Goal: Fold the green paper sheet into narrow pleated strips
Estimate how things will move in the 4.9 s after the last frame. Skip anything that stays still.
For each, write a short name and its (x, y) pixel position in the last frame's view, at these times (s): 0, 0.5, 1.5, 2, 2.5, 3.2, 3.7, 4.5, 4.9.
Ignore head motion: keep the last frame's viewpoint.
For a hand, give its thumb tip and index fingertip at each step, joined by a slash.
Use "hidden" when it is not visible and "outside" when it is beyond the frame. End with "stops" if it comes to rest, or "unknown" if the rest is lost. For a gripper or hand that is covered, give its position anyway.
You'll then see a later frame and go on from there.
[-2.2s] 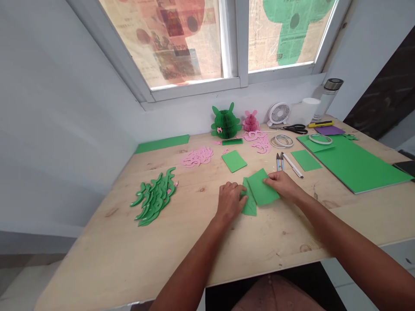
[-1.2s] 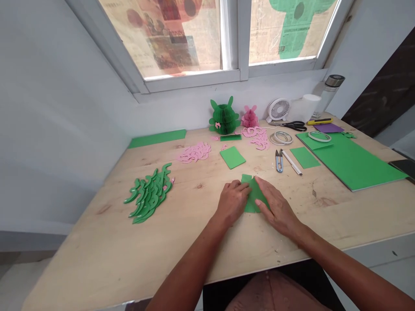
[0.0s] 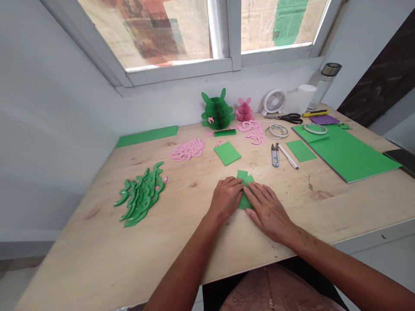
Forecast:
left hand: (241, 190)/(246, 191) (240, 190)/(245, 190) (235, 189)/(241, 185) (235, 189)/(241, 186) (235, 189)/(243, 184) (242, 189)/(245, 187) (248, 194)/(246, 187) stops

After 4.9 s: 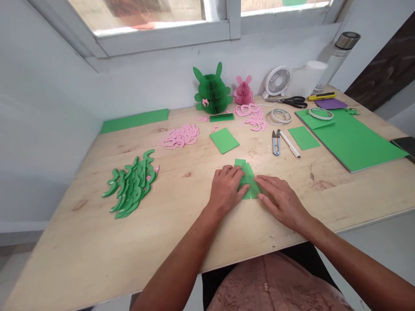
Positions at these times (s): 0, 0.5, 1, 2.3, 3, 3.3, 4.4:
pleated green paper sheet: (248, 180) (248, 180) (248, 182) (240, 177) (242, 179) stops
left hand: (247, 185)/(245, 179) (247, 186)/(245, 179) (246, 186)/(245, 180) (239, 169)/(237, 177) (243, 172)/(239, 181) stops
right hand: (260, 196)/(252, 180) (254, 175)/(249, 167) (248, 176)/(255, 178) (242, 166)/(250, 173) (244, 165)/(250, 172) (246, 165)/(252, 173) (246, 166)/(256, 175)

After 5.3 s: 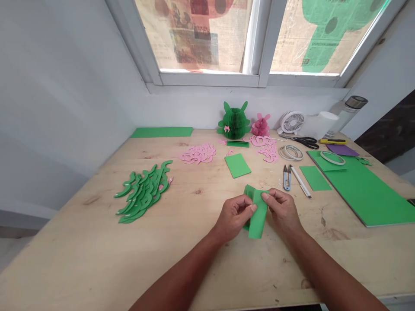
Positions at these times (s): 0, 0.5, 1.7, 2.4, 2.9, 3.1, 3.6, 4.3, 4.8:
pleated green paper sheet: (258, 211) (259, 212) (257, 212) (257, 213) (256, 211) (256, 211) (254, 214) (252, 216) (251, 216)
left hand: (259, 207)/(251, 215) (260, 208)/(251, 216) (257, 208)/(248, 216) (258, 209)/(249, 217) (257, 206)/(249, 214) (257, 206)/(249, 215) (254, 201)/(249, 207) stops
right hand: (262, 195)/(266, 205) (265, 193)/(267, 207) (278, 183)/(275, 188) (269, 188)/(269, 194) (260, 198)/(263, 207) (260, 198)/(263, 207) (257, 202)/(260, 209) (254, 202)/(258, 213) (254, 202)/(258, 214)

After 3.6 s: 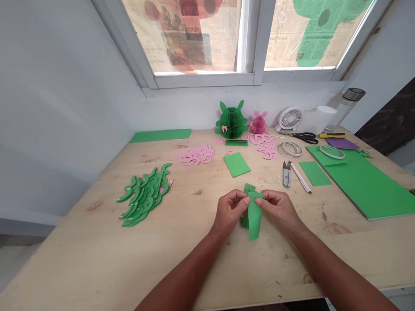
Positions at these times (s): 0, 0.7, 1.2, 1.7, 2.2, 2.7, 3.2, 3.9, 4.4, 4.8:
left hand: (252, 199)/(248, 205) (250, 199)/(246, 206) (249, 198)/(245, 206) (251, 198)/(245, 207) (250, 198)/(245, 206) (249, 197)/(243, 204) (247, 196)/(241, 203) (243, 193)/(238, 200) (246, 194)/(242, 202) (256, 202)/(249, 207)
right hand: (255, 200)/(259, 207) (252, 200)/(257, 211) (253, 200)/(257, 211) (255, 196)/(260, 209) (255, 197)/(260, 209) (253, 199)/(259, 212) (250, 202)/(256, 213) (248, 206)/(255, 217) (248, 205)/(252, 217) (257, 195)/(262, 207)

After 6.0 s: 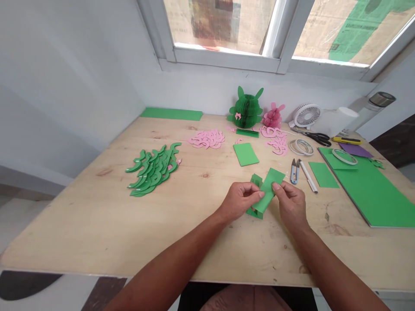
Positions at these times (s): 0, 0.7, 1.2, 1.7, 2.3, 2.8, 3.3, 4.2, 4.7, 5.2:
right hand: (273, 185)/(276, 198) (273, 185)/(273, 195) (270, 186)/(269, 193) (270, 186)/(269, 193) (270, 187)/(269, 192) (269, 188)/(269, 192) (266, 189)/(265, 188) (265, 190)/(266, 196) stops

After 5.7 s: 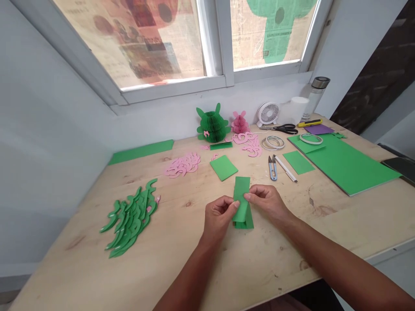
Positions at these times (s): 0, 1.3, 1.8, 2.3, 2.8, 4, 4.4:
right hand: (243, 197)/(249, 202) (252, 185)/(257, 197) (242, 199)/(250, 205) (249, 188)/(254, 196) (248, 189)/(253, 197) (238, 208)/(246, 210) (239, 207)/(244, 211)

